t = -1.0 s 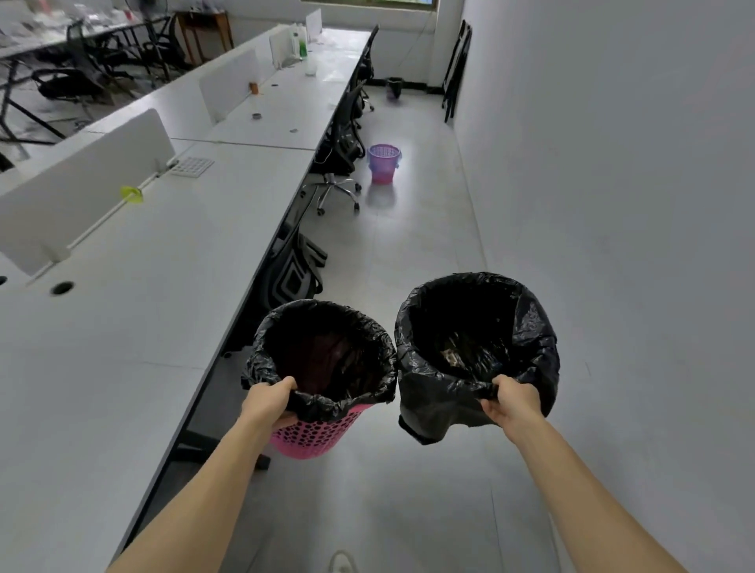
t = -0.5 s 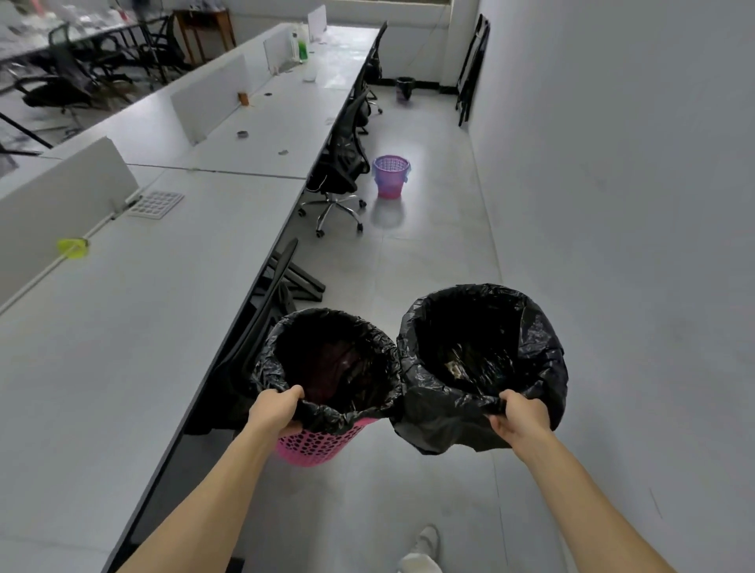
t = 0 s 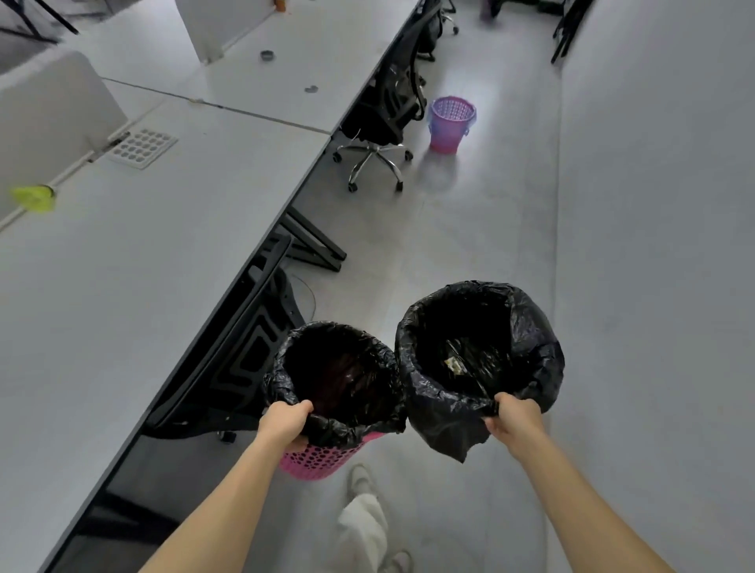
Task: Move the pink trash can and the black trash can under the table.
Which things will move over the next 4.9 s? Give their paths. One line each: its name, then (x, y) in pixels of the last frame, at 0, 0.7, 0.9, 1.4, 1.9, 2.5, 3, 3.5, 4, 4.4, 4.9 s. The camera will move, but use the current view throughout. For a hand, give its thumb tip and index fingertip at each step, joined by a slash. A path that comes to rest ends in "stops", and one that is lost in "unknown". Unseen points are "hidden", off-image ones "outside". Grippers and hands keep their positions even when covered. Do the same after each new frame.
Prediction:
pink trash can with black liner: (335, 392) (303, 452) (307, 475) (295, 489) (268, 519) outside outside hidden hidden hidden hidden
black trash can with black liner: (478, 364) (404, 410) (387, 415) (366, 420) (367, 413) (367, 413) hidden hidden hidden hidden hidden
left hand: (306, 402)/(300, 418) (291, 473)/(289, 488) (293, 494)/(291, 508) (283, 513)/(282, 528) outside outside unknown
right hand: (497, 403)/(497, 405) (419, 426)/(424, 426) (406, 441)/(406, 440) (388, 453)/(394, 461) (313, 449)/(334, 444) outside outside unknown

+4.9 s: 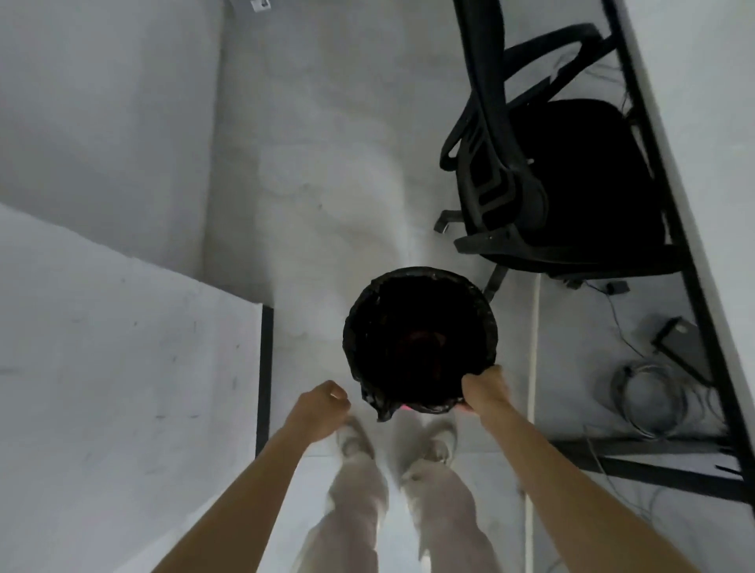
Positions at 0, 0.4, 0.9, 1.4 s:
pink trash can with black liner: (420, 340) (406, 289) (407, 276) (399, 260)
left hand: (341, 402)/(344, 399) (346, 347)/(345, 336) (359, 324)/(365, 294) (373, 301)/(376, 292)
right hand: (471, 384)/(482, 373) (433, 323)/(441, 319) (419, 316)/(429, 318) (431, 307)/(427, 311)

